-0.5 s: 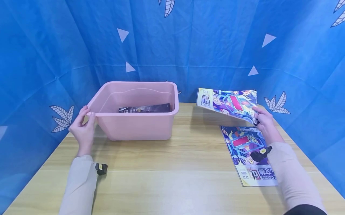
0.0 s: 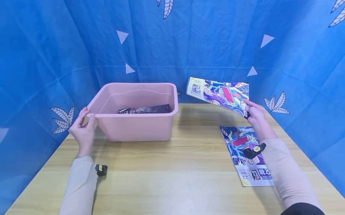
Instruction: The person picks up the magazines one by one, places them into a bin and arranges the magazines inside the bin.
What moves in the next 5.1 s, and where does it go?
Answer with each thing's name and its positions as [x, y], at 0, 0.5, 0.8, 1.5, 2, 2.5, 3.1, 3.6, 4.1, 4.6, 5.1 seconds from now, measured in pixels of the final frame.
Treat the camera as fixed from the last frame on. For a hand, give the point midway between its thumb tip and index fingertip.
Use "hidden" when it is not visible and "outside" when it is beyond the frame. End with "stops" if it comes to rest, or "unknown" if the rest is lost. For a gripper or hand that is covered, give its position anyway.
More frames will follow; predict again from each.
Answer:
colorful magazine: [220, 95] [206, 93] [196, 93] [174, 92] [161, 94] [162, 94] [153, 97] [150, 99] [153, 105] [158, 111] [158, 111]
left hand: [87, 112] [87, 112] [87, 111] [87, 110] [87, 111] [99, 108] [102, 109] stops
right hand: [244, 104] [232, 101] [223, 99] [203, 94] [190, 92] [189, 91] [177, 91] [171, 93] [167, 96] [170, 94] [181, 93]

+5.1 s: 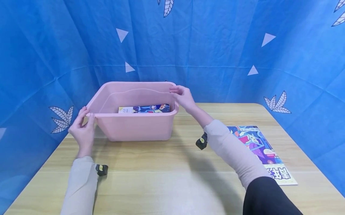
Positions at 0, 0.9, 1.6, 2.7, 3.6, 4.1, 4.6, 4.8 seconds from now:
right hand: [168, 91] [182, 98] [192, 106] [221, 114] [229, 124] [233, 132] stops

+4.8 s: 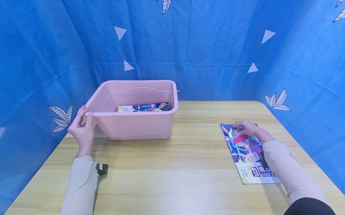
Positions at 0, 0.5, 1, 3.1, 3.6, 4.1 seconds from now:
colorful magazine: [253, 151] [254, 153] [254, 152] [231, 137] [228, 131] [226, 121]
right hand: [234, 131] [235, 129] [236, 130] [254, 130] [252, 124] [253, 120]

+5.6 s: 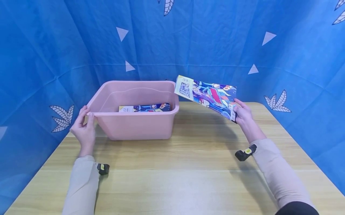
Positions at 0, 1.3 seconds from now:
colorful magazine: [208, 96] [160, 92]
right hand: [234, 103] [190, 88]

